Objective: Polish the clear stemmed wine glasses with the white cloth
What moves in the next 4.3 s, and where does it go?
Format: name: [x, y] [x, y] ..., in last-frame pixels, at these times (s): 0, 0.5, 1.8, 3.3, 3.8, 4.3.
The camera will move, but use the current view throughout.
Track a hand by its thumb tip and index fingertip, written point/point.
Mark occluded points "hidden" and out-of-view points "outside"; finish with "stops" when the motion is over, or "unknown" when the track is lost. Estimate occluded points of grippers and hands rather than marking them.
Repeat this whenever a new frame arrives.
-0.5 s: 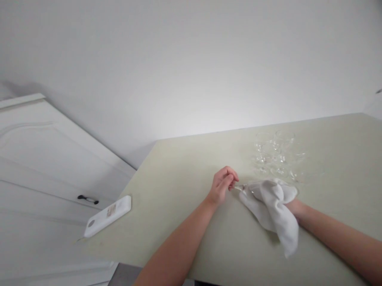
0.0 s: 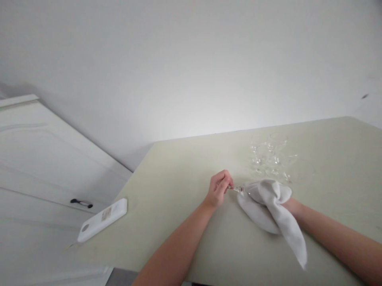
white cloth: hidden hidden [259, 213] [250, 232] [252, 234] [251, 235]
clear stemmed wine glass: [249, 191] [248, 192] [234, 160] hidden hidden hidden
left hand: [228, 175]/[230, 185] [225, 172]/[227, 186] [234, 173]/[237, 181] [259, 199]/[245, 201] [253, 206]/[248, 206] [252, 207]/[248, 207]

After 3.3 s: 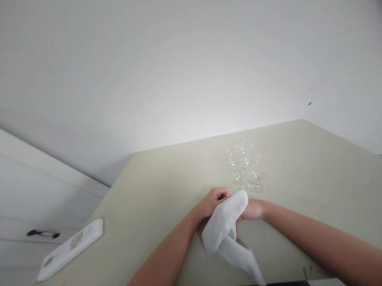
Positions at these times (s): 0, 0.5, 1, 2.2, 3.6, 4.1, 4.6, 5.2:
white cloth: [227, 232] [229, 234] [229, 234] hidden [230, 243] [230, 242] [230, 243] [241, 258]
bunch of clear wine glasses: [240, 156] [240, 156] [240, 156] [240, 156] [176, 167] [174, 166] stops
bunch of clear wine glasses: [248, 176] [248, 176] [248, 176] [248, 176] [248, 176] [248, 176] [248, 176] [185, 193]
left hand: [234, 200]/[223, 204] [231, 207]/[227, 208] [230, 208]/[226, 209] [224, 173]/[222, 173] [171, 163]/[172, 160] [171, 163]/[172, 151] [244, 168]/[255, 169] [185, 190]/[186, 194]
right hand: [224, 218]/[218, 225] [223, 216]/[222, 229] [223, 218]/[221, 233] unknown

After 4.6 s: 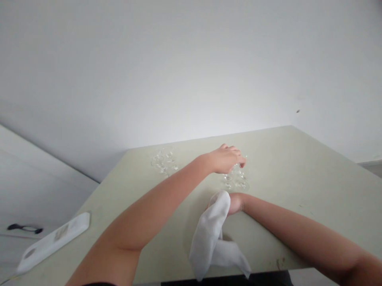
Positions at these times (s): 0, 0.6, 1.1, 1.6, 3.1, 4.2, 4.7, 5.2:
white cloth: [214, 237] [222, 250] [220, 249] [218, 243] [210, 194] [212, 213] [210, 208] [222, 194]
bunch of clear wine glasses: [235, 175] [174, 188] [163, 187] [163, 181] stops
left hand: [232, 167]/[242, 169] [174, 185]/[174, 189] [161, 183]/[165, 185] [173, 189]/[178, 171] [198, 180]/[197, 190] [212, 203]/[208, 207] [209, 198]/[211, 195] [190, 217]/[172, 215]
right hand: [213, 223]/[209, 221] [219, 242]/[218, 236] [218, 233]/[215, 232] [213, 221]/[211, 223] [213, 174]/[213, 176] [204, 185]/[213, 193] [205, 185]/[211, 191] [223, 173]/[218, 184]

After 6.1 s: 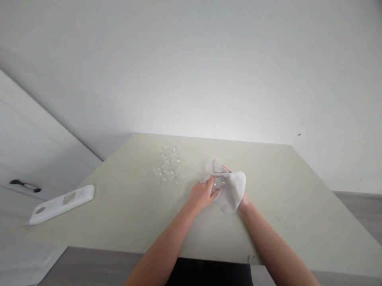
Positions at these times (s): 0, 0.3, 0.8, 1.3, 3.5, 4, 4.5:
white cloth: [230, 188] [223, 192] [224, 194] [222, 202] [224, 206] [225, 207] [224, 190]
clear stemmed wine glass: [216, 182] [216, 186] [216, 189] [214, 189] [215, 192] [215, 190] [213, 175]
left hand: [217, 190]/[214, 180] [214, 191]/[214, 184] [208, 183]/[209, 183] [208, 185]/[209, 185] [203, 179]/[202, 189] [204, 176]/[202, 186] [199, 172]/[198, 181]
right hand: [228, 179]/[221, 169] [221, 179]/[221, 175] [221, 180]/[221, 179] [221, 180]/[220, 181] [217, 196]/[222, 194] [217, 195]/[220, 196] [226, 177]/[216, 180]

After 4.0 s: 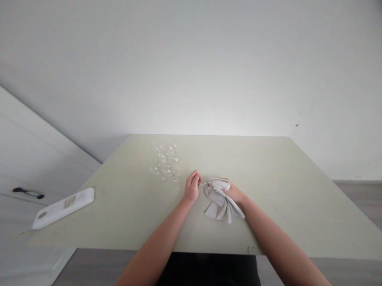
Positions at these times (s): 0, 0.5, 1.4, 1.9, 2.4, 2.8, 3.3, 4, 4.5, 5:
white cloth: [223, 202] [222, 185] [216, 195] [214, 194] [216, 191] [217, 189] [216, 216] [217, 213] stops
clear stemmed wine glass: [212, 186] [210, 171] [208, 179] [208, 179] [199, 172] [203, 176] [200, 172] [211, 175] [213, 174] [213, 168]
left hand: [200, 173]/[199, 183] [196, 169]/[196, 178] [209, 184]/[212, 176] [215, 189]/[212, 173] [203, 178]/[200, 163] [212, 184]/[202, 165] [209, 178]/[199, 162] [214, 184]/[211, 182] [218, 187]/[219, 187] [216, 189]/[217, 177]
right hand: [214, 190]/[217, 191] [223, 172]/[213, 176] [209, 195]/[206, 190] [207, 196]/[204, 189] unknown

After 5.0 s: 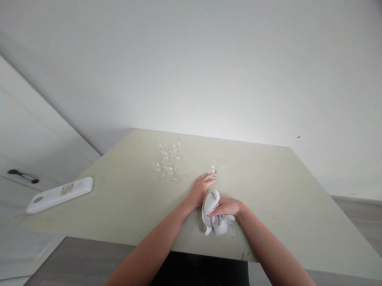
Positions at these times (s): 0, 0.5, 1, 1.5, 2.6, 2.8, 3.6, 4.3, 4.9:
right hand: [208, 219]/[206, 214] [207, 219]/[207, 215] [206, 219]/[205, 215] [205, 221]/[203, 216] [204, 224]/[202, 219] stops

